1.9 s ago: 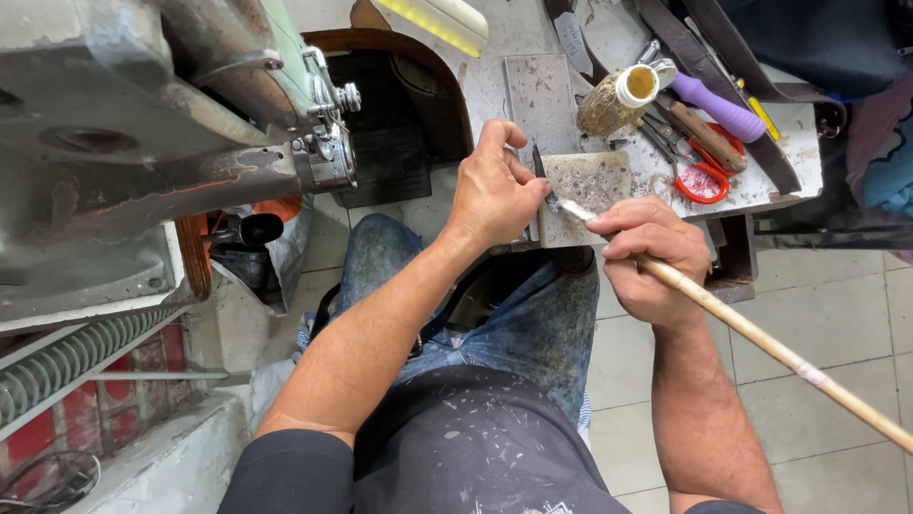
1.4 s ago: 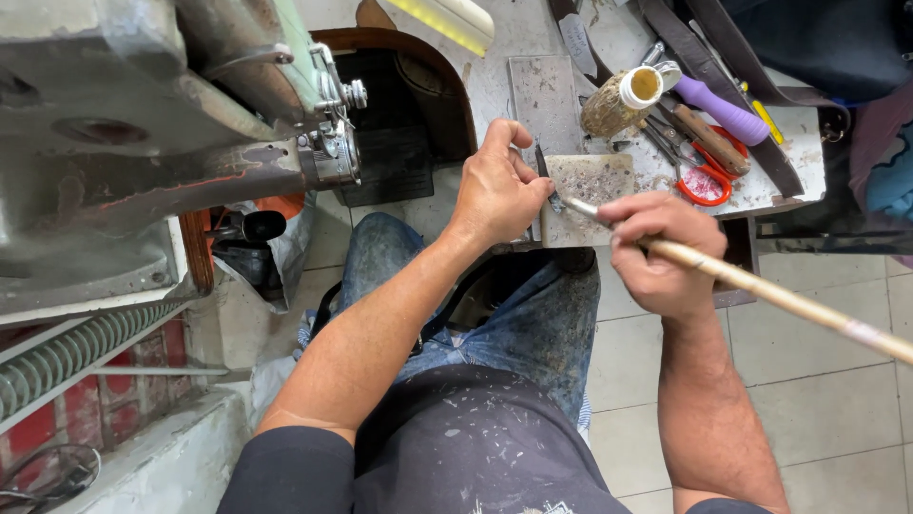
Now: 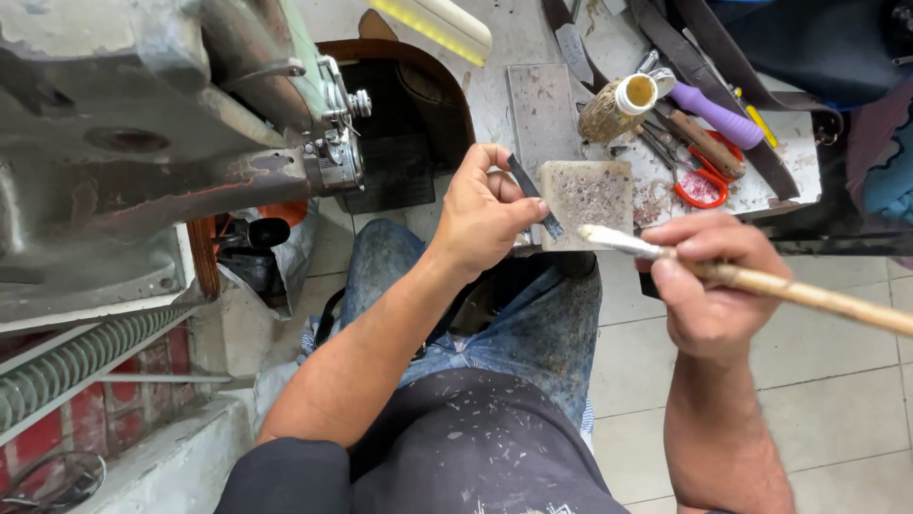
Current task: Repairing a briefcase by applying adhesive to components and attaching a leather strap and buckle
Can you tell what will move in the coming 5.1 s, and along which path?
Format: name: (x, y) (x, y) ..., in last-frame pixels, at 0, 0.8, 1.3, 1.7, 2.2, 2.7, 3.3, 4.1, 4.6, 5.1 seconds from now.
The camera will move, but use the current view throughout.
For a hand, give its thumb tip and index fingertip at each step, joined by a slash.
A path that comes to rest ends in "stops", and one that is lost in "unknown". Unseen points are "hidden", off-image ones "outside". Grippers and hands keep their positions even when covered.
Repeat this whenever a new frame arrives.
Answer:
long wooden-handled glue brush: (763, 284) (754, 318) (755, 296) (755, 248) (764, 313) (765, 314) (825, 196) outside outside outside
small black leather strip: (532, 194) (536, 209) (533, 207) (532, 208) (534, 208) (528, 213) (514, 202) (543, 64) hidden hidden
crusty glue bottle: (615, 109) (615, 109) (615, 109) (615, 109) (615, 109) (615, 109) (615, 109) (615, 109) (609, 68) (616, 79)
left hand: (537, 205)/(515, 168) (543, 225)/(520, 190) (542, 215)/(515, 184) (544, 222)/(516, 188) (538, 223)/(516, 189) (537, 227)/(515, 190) (528, 227)/(492, 180) (534, 84)/(539, 70) (615, 102)/outside (618, 90)/outside
right hand: (665, 263)/(688, 248) (649, 295)/(671, 286) (653, 283)/(680, 280) (658, 238)/(685, 241) (644, 288)/(665, 280) (635, 285)/(656, 280) (651, 263)/(658, 257) (650, 65)/(657, 38) (632, 43)/(648, 32) (625, 73)/(625, 58)

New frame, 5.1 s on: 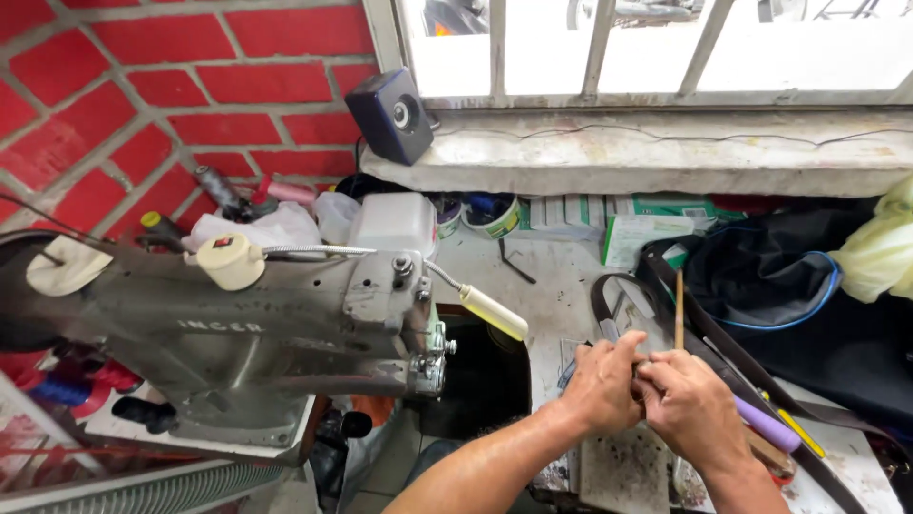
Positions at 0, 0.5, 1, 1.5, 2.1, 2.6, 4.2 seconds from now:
left hand: (639, 391)/(639, 334) (644, 392)/(644, 367) (645, 398)/(647, 333) (640, 382)/(633, 336) (652, 373)/(639, 344) outside/(573, 471) outside
right hand: (641, 381)/(640, 372) (651, 379)/(659, 378) (658, 378)/(661, 365) (644, 372)/(657, 369) (654, 369)/(667, 369) outside outside

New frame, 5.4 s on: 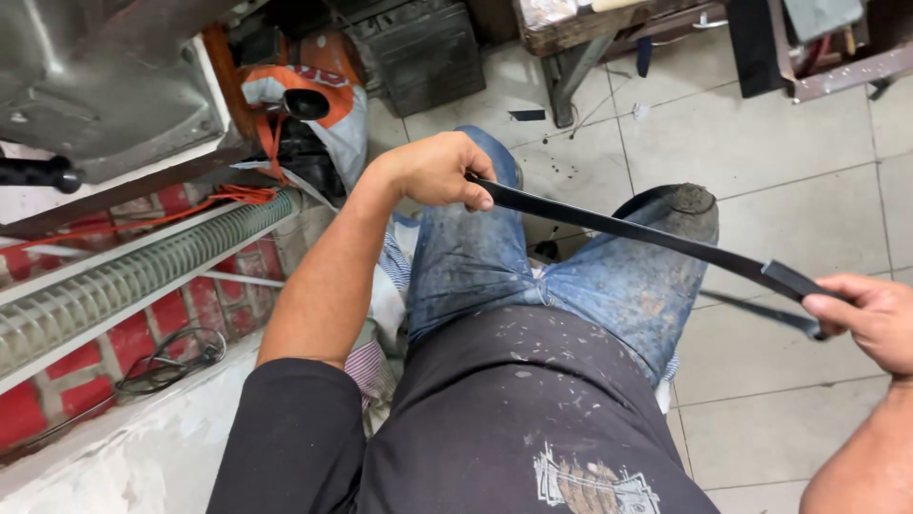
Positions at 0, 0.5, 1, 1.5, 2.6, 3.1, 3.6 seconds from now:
black leather shoulder strap with buckle and clasps: (656, 238) (594, 229) (586, 206) (633, 206) (808, 275) outside (864, 456)
left hand: (483, 209)/(487, 201) (494, 207)/(509, 176) (551, 228)/(580, 172) (589, 199)/(601, 181) (646, 226)/(681, 196) (769, 169)/(781, 159) (891, 144)/(888, 151)
right hand: (809, 305)/(800, 292) (678, 318)/(675, 313) (569, 228)/(586, 175) (611, 223)/(631, 176) (899, 245)/(893, 238) outside outside

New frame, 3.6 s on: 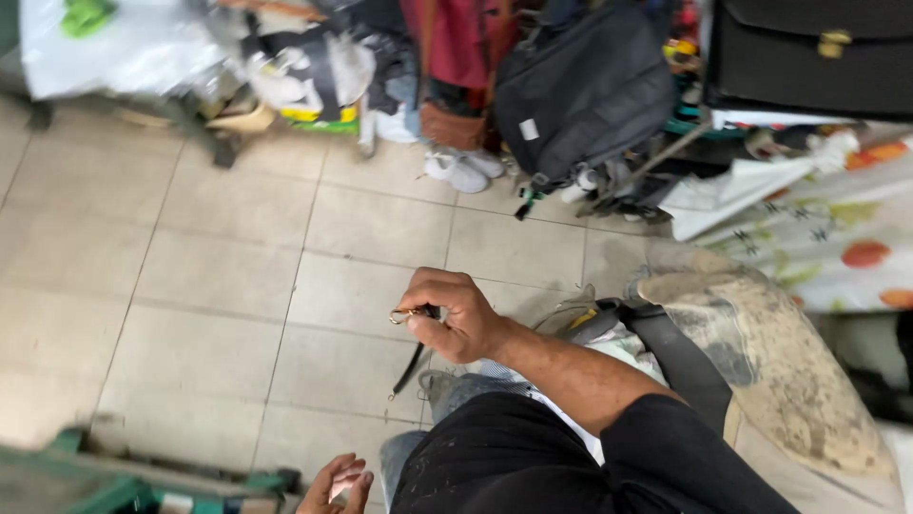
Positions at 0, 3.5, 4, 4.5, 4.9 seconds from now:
black leather shoulder strap with buckle and clasps: (411, 366) outside outside (494, 496) (495, 499)
black leather briefcase with gold clasp: (813, 54) outside (558, 478) (583, 506) (586, 513)
left hand: (362, 478)/(345, 463) outside (498, 472)/(516, 481) (513, 493)/(525, 490) (509, 490)/(512, 487)
right hand: (409, 326)/(396, 321) outside outside outside outside

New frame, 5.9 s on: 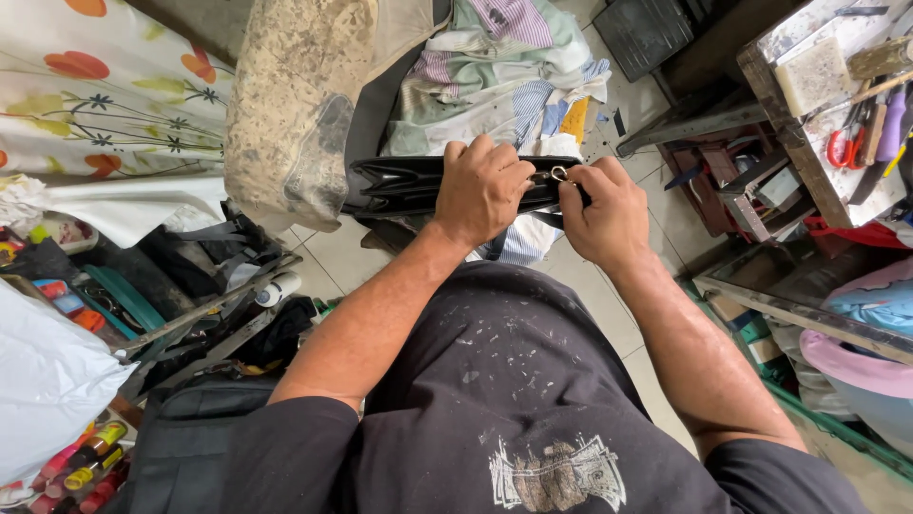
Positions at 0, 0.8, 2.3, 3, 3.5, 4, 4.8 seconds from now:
black leather shoulder strap with buckle and clasps: (551, 218) (545, 222) (611, 196) hidden hidden outside outside
black leather briefcase with gold clasp: (449, 186) (451, 198) (451, 189) (538, 166) (497, 140) (496, 186) (537, 243)
left hand: (533, 179)/(520, 178) (542, 189)/(524, 195) (536, 215)/(535, 146) (495, 189)/(469, 160) (445, 154)/(419, 148) (439, 183)/(405, 186) (478, 4)/outside
right hand: (566, 185)/(569, 179) (560, 191)/(571, 195) (627, 224)/(615, 183) unknown

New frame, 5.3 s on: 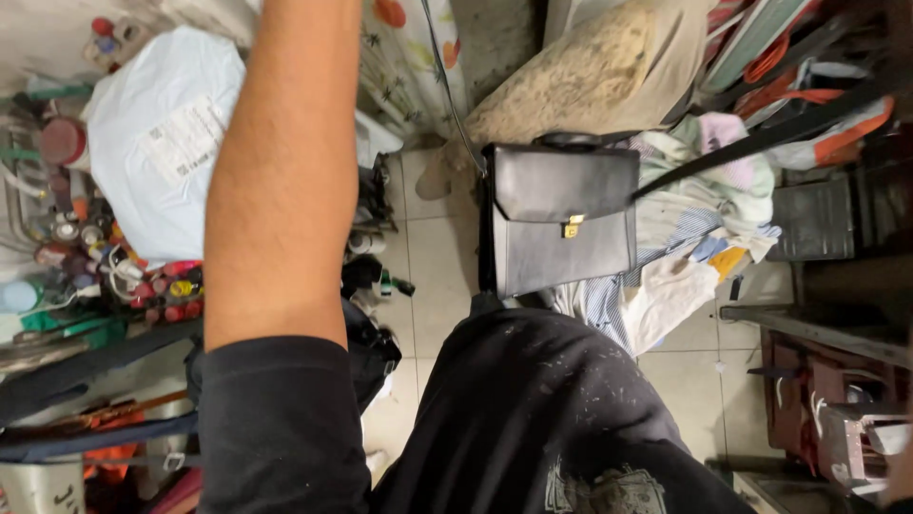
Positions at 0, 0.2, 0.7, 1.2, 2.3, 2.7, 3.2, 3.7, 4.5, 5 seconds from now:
black leather shoulder strap with buckle and clasps: (645, 75) (662, 71) (695, 64) (743, 173) (732, 130) (709, 99) (653, 129) (530, 159) (589, 123) (583, 92)
black leather briefcase with gold clasp: (510, 275) (507, 263) (501, 241) (454, 227) (435, 200) (447, 202) (455, 199) (453, 201) (511, 234) (564, 242)

